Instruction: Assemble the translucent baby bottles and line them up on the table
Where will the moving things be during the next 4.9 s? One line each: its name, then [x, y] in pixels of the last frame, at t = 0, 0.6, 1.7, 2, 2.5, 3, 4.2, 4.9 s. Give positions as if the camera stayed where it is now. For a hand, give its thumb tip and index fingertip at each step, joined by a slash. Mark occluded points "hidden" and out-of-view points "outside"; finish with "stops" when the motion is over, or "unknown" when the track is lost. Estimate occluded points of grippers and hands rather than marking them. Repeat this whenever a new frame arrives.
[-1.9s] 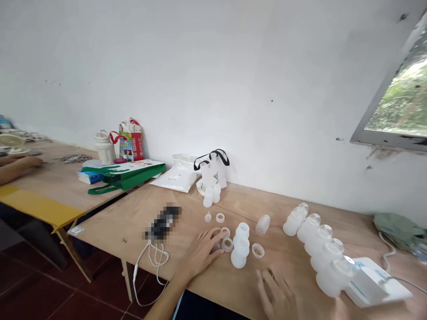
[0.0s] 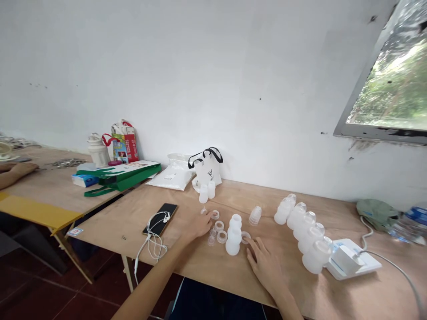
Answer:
clear dome bottle cap: [257, 212] [257, 212] [257, 211] [263, 211] [255, 230] hidden [246, 251] [250, 247]
clear dome bottle cap: [255, 216] [255, 216] [256, 215] [259, 214] [252, 232] hidden [252, 237] [250, 235]
white screw collar ring: [246, 237] [253, 227] [222, 210] stops
white screw collar ring: [215, 214] [217, 217] [216, 202] stops
left hand: [210, 221]/[216, 216] [215, 222]/[217, 221] [214, 220]/[225, 216] [218, 215]/[223, 214] [223, 255]/[224, 226] [221, 252]/[224, 232] [221, 248]/[225, 232] [220, 248]/[225, 232]
right hand: [251, 249]/[246, 239] [255, 232]/[251, 234] [254, 214]/[259, 207] [259, 212]/[265, 206] [252, 237]/[254, 228] unknown

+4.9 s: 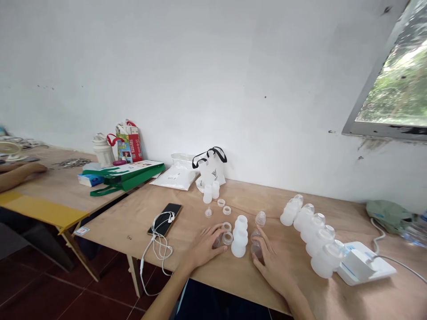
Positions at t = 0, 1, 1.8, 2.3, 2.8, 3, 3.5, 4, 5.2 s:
white screw collar ring: [228, 238] [228, 238] [228, 238] [228, 238] [228, 238] [228, 238] [228, 238] [227, 238] [236, 246]
clear silicone nipple: hidden hidden hidden hidden hidden hidden hidden [219, 243] [240, 257]
left hand: [225, 249]/[230, 232] [226, 249]/[230, 232] [226, 249]/[230, 233] [223, 237]/[224, 228] [220, 238]/[218, 233] [222, 238]/[216, 236] [225, 240]/[223, 240] [226, 245]/[226, 243] [244, 247]/[235, 250]
right hand: [258, 256]/[252, 243] [257, 252]/[251, 237] [256, 252]/[251, 237] [259, 246]/[257, 229] [255, 255]/[249, 258] [255, 253]/[249, 255] [255, 252]/[249, 256] [256, 252]/[249, 255] [237, 261]/[237, 259]

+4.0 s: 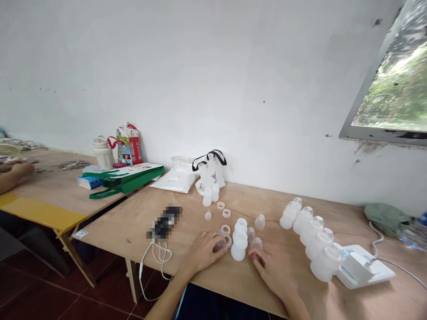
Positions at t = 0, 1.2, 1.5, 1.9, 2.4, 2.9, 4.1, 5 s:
white screw collar ring: [227, 242] [236, 250] [236, 247] [241, 251] [243, 255] [245, 251] [241, 253] [233, 241]
clear silicone nipple: [219, 246] [239, 261] [247, 258] [245, 262] [246, 260] [246, 254] [241, 256] [232, 246]
left hand: [226, 249]/[226, 247] [244, 250]/[235, 253] [244, 251]/[237, 253] [248, 260]/[247, 251] [245, 259]/[252, 255] [244, 264]/[247, 243] [246, 254]/[250, 245] [238, 246]/[238, 231]
right hand: [256, 256]/[249, 259] [237, 265]/[237, 262] [247, 263]/[247, 264] [246, 266]/[242, 260] [245, 260]/[249, 260] [246, 251]/[244, 248] [244, 253]/[239, 252] [244, 257]/[240, 242]

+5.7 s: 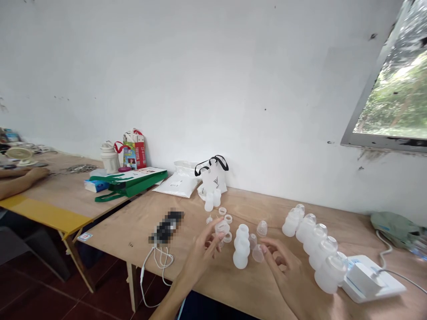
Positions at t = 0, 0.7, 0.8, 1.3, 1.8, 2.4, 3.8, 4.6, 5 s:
translucent baby bottle body: [241, 257] [241, 257] [241, 257] [239, 260] [234, 265] [239, 272] [233, 266] stops
white screw collar ring: [223, 228] [224, 227] [227, 230] [239, 243] [237, 248] [241, 256] [244, 264] stops
clear silicone nipple: [222, 231] [223, 229] [227, 232] [239, 242] [237, 244] [243, 251] [249, 264] [246, 267] [247, 266]
left hand: [225, 233]/[223, 220] [223, 233]/[225, 221] [227, 237]/[230, 225] [238, 251]/[241, 234] [238, 257]/[241, 234] [246, 269]/[245, 249] [241, 283]/[239, 261] [240, 291]/[236, 266] [240, 287]/[239, 263]
right hand: [263, 248]/[259, 244] [261, 245]/[257, 231] [253, 249]/[250, 229] [241, 253]/[239, 242] [233, 263]/[238, 240] [247, 262]/[240, 245] [250, 264]/[243, 262] [245, 269]/[242, 270] [246, 257]/[246, 271]

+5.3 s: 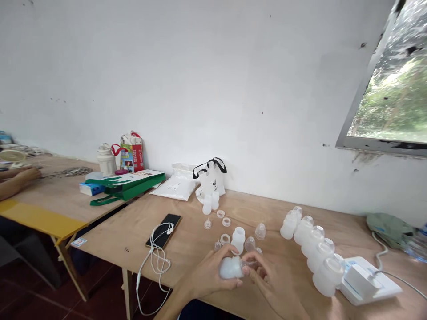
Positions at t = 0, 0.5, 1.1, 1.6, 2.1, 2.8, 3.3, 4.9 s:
translucent baby bottle body: [229, 268] [228, 270] [228, 269] [220, 249] [217, 246] [220, 251] [232, 269] [243, 279]
white screw collar ring: [238, 267] [238, 269] [239, 269] [228, 241] [230, 241] [235, 248] [247, 266] [244, 260]
clear silicone nipple: [244, 266] [244, 269] [246, 269] [232, 239] [237, 238] [243, 245] [255, 266] [246, 252]
clear dome bottle cap: [258, 253] [258, 253] [258, 253] [258, 253] [256, 255] [264, 249] [258, 266] [244, 253]
left hand: [238, 291]/[239, 259] [237, 290]/[239, 260] [238, 289]/[238, 263] [228, 257]/[229, 231] [229, 256]/[225, 238] [231, 264]/[229, 238] [244, 286]/[245, 258] unknown
right hand: [243, 267]/[242, 270] [243, 267]/[246, 281] [245, 266]/[253, 286] [270, 251]/[271, 245] [256, 258]/[257, 252] [264, 244]/[260, 251] [246, 260]/[249, 265] [239, 265]/[242, 256]

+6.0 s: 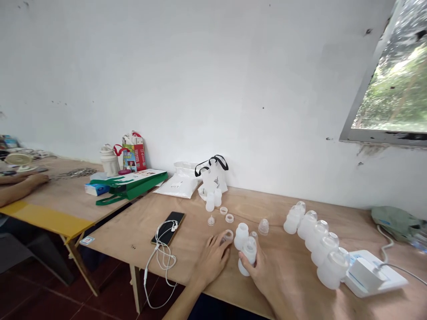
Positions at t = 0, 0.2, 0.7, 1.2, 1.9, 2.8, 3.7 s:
translucent baby bottle body: [246, 262] [247, 262] [245, 262] [242, 261] [269, 245] [304, 255] [307, 255]
white screw collar ring: [249, 250] [250, 250] [248, 250] [244, 250] [275, 236] hidden [313, 246]
clear silicone nipple: [250, 244] [251, 244] [249, 245] [246, 244] [279, 230] hidden [318, 239]
clear dome bottle cap: [250, 244] [251, 245] [249, 245] [246, 245] [279, 230] hidden [318, 239]
left hand: [226, 251]/[235, 240] [227, 250]/[234, 244] [227, 252]/[234, 244] [224, 250]/[234, 241] [224, 249]/[231, 244] [224, 249]/[232, 244] [227, 251]/[225, 249]
right hand: [243, 252]/[245, 244] [244, 252]/[244, 244] [241, 253]/[242, 247] [242, 256]/[245, 243] [265, 239]/[280, 225] [307, 243]/[302, 235] [257, 247]/[255, 233]

